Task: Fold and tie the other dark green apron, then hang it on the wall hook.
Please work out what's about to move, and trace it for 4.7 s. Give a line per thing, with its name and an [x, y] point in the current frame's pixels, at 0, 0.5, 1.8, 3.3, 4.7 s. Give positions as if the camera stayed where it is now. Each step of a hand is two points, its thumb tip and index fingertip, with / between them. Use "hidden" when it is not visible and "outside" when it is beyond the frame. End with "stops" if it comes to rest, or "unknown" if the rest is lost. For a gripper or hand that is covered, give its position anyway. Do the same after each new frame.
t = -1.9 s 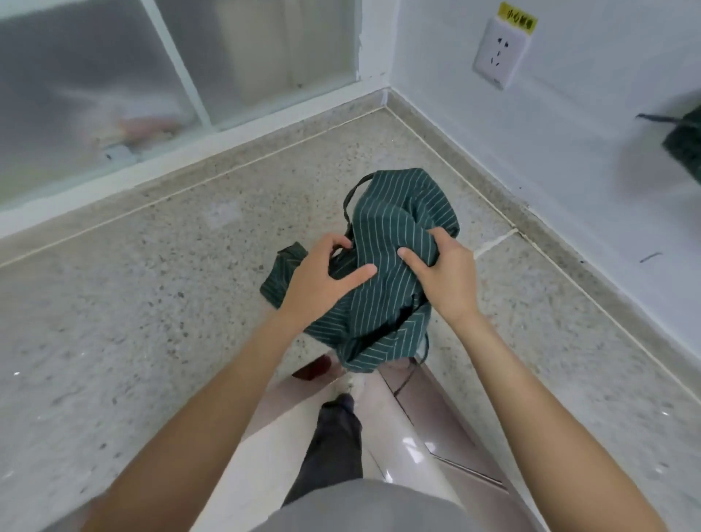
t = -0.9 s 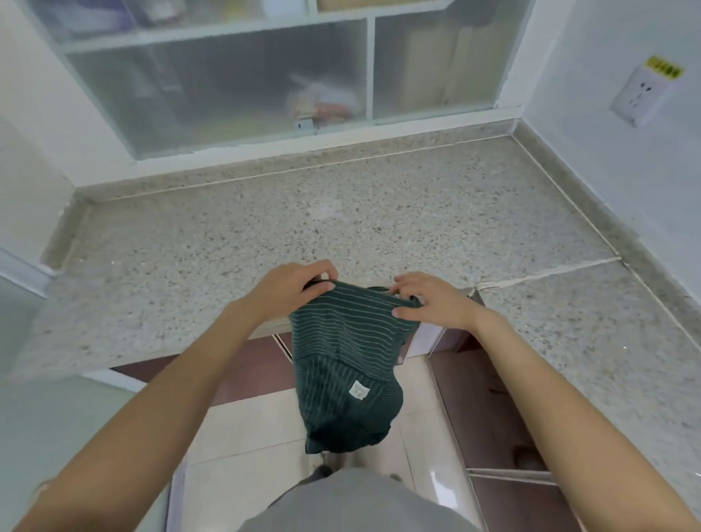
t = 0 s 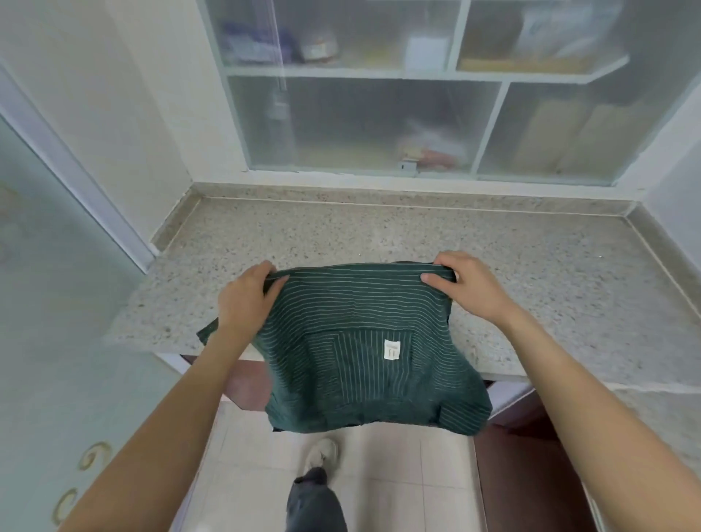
dark green striped apron: [361, 349] [293, 261] [293, 267] [283, 266] [334, 257]
left hand: [285, 276]/[271, 282] [250, 176]/[237, 174] [277, 221]/[271, 208] [337, 258]/[341, 263] [428, 246]/[431, 242]
right hand: [422, 279]/[432, 285] [365, 172]/[380, 177] [322, 220]/[333, 211] [367, 295]/[370, 293] [476, 255]/[482, 249]

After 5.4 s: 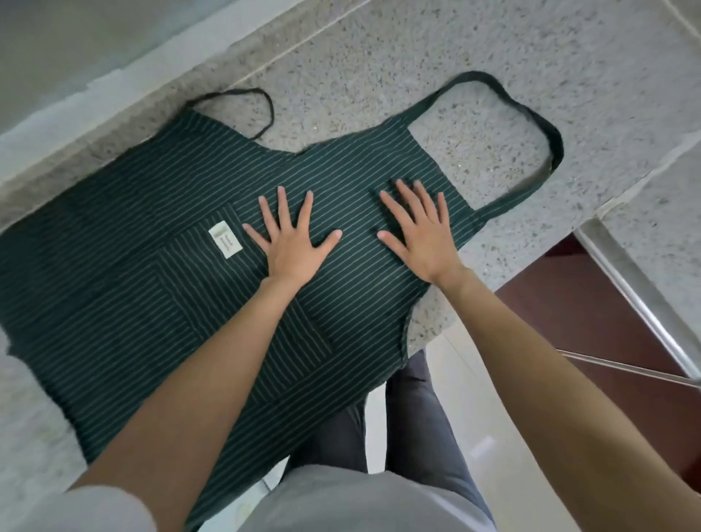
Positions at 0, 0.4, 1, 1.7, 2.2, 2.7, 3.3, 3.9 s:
dark green striped apron: [230, 291] [231, 311] [254, 351] [268, 410] [270, 423] [201, 384] [155, 259] [188, 257]
left hand: [340, 230]/[308, 192] [336, 335]/[325, 312] [367, 446]/[343, 398] outside/[271, 523] outside [22, 506]/[35, 482] outside [28, 238]/[23, 237]
right hand: [381, 227]/[388, 194] [404, 353]/[420, 353] [401, 425]/[392, 413] [418, 427]/[406, 410] [451, 429]/[429, 431] [320, 292]/[321, 284] [167, 66]/[180, 61] [195, 115]/[210, 111]

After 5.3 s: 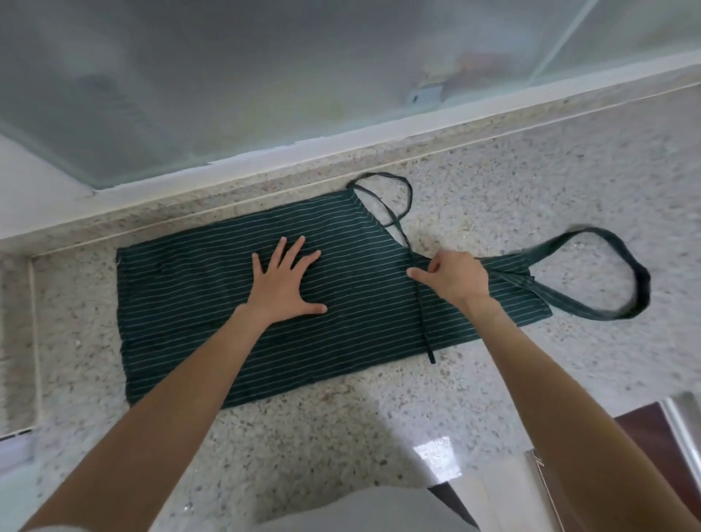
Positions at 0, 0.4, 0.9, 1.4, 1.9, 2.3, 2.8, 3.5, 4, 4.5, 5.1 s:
dark green striped apron: [307, 302] [318, 303] [328, 300] [333, 296] [341, 294] [336, 295] [325, 318] [298, 333] [282, 291] [280, 284] [280, 279]
left hand: [329, 309]/[318, 249] [348, 269]/[320, 249] [417, 255]/[417, 248] [406, 242]/[404, 240] [454, 305]/[448, 262] [321, 374]/[299, 343] [255, 413]/[253, 390] [181, 387]/[180, 379] [156, 311]/[150, 311] [165, 306]/[152, 308] [181, 288]/[183, 268]
right hand: [411, 266]/[434, 277] [476, 209]/[478, 213] [494, 285]/[499, 266] [510, 254]/[520, 252] [522, 245]/[529, 239] [378, 367]/[360, 354] [366, 379]/[359, 364] [366, 307]/[370, 300] [308, 236]/[321, 233] [307, 225]/[320, 220] [302, 222]/[316, 214]

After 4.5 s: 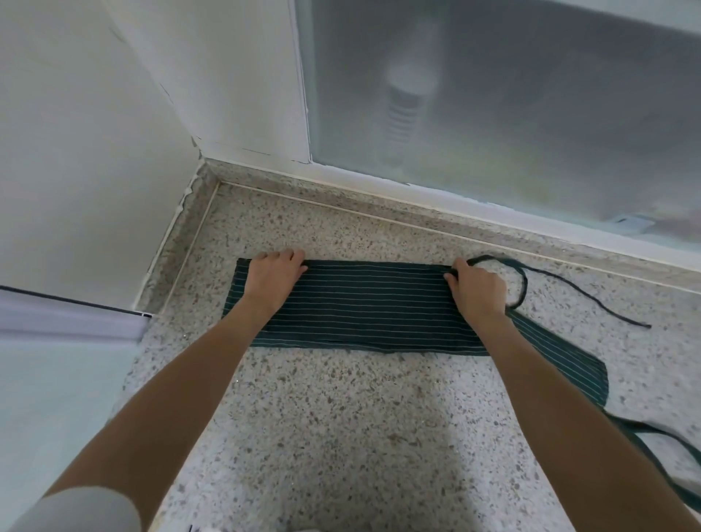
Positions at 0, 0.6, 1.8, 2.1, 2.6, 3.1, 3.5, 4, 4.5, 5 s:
dark green striped apron: [400, 309] [402, 305] [370, 345] [374, 350] [391, 351] [390, 349] [393, 345] [404, 344] [431, 384] [432, 388]
left hand: [296, 273]/[287, 269] [322, 268]/[332, 253] [433, 331]/[444, 315] [430, 335]/[441, 318] [442, 315]/[435, 313] [442, 320]/[441, 316] [457, 390]/[463, 346] [378, 347]/[379, 319] [265, 358]/[252, 335] [257, 341]/[237, 320]
right hand: [450, 272]/[462, 274] [447, 267]/[459, 265] [554, 432]/[562, 433] [582, 442]/[582, 447] [606, 392]/[625, 384] [596, 424]/[597, 395] [595, 404]/[603, 384] [404, 376]/[404, 350] [396, 416]/[388, 384] [398, 430]/[389, 410]

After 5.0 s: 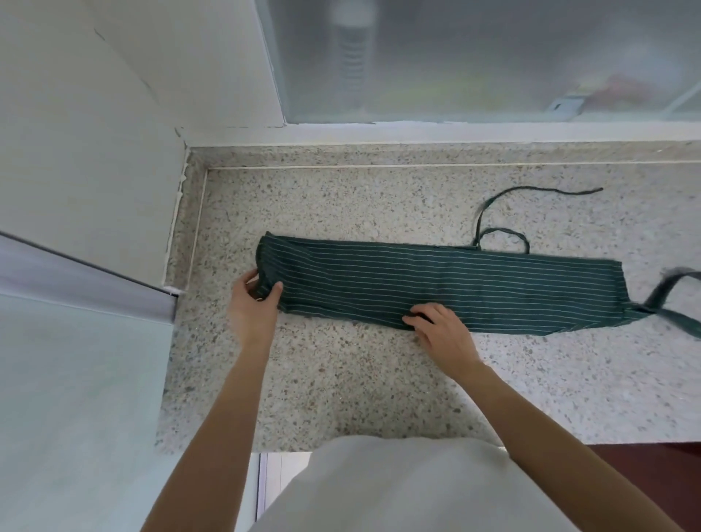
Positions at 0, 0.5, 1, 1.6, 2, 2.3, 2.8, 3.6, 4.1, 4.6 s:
dark green striped apron: [438, 285] [474, 261] [513, 287] [513, 288] [520, 282] [542, 276] [543, 307] [541, 296] [546, 305] [590, 276]
left hand: [279, 282]/[257, 271] [504, 229]/[489, 215] [546, 323]/[539, 296] [439, 325]/[417, 307] [462, 320]/[433, 288] [441, 312]/[447, 284] [436, 325]/[455, 309] [435, 309]/[466, 291] [485, 362]/[485, 355] [572, 242]/[569, 234]
right hand: [420, 336]/[408, 321] [508, 328]/[502, 311] [595, 326]/[588, 314] [540, 284]/[551, 279] [560, 271]/[563, 271] [619, 272]/[618, 273] [640, 319]/[638, 330] [560, 328]/[560, 300] [578, 344]/[564, 316] [606, 318]/[612, 323]

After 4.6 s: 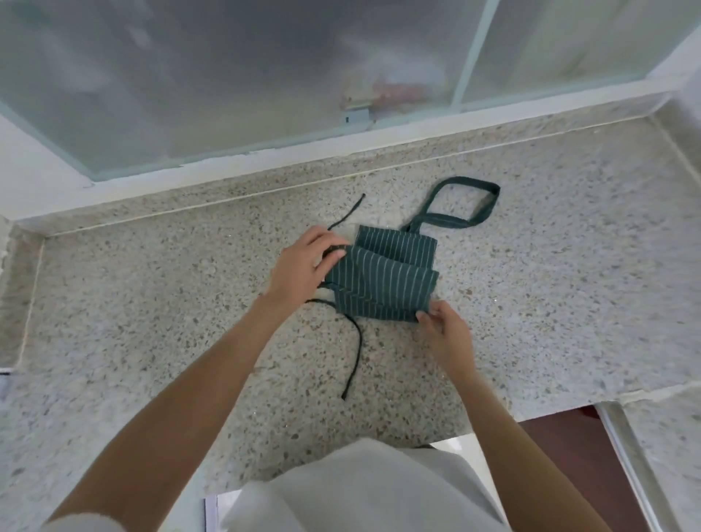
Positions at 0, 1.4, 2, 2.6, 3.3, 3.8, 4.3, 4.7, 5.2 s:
dark green striped apron: [383, 276] [391, 272] [393, 249] [384, 300] [356, 318] [355, 323] [363, 299] [378, 326] [382, 299]
left hand: [341, 250]/[346, 242] [366, 323]/[367, 263] [367, 236]/[356, 242] [381, 283]/[371, 261] [390, 344]/[372, 279] [356, 339]/[342, 306] [358, 327]/[348, 283] [365, 344]/[366, 314] [372, 310]/[362, 285]
right hand: [420, 312]/[425, 316] [419, 324]/[426, 290] [428, 238]/[443, 242] [413, 306]/[419, 307] [395, 321]/[392, 313] [365, 340]/[368, 309] [381, 320]/[379, 280] [384, 349]/[392, 315] [389, 316]/[393, 293]

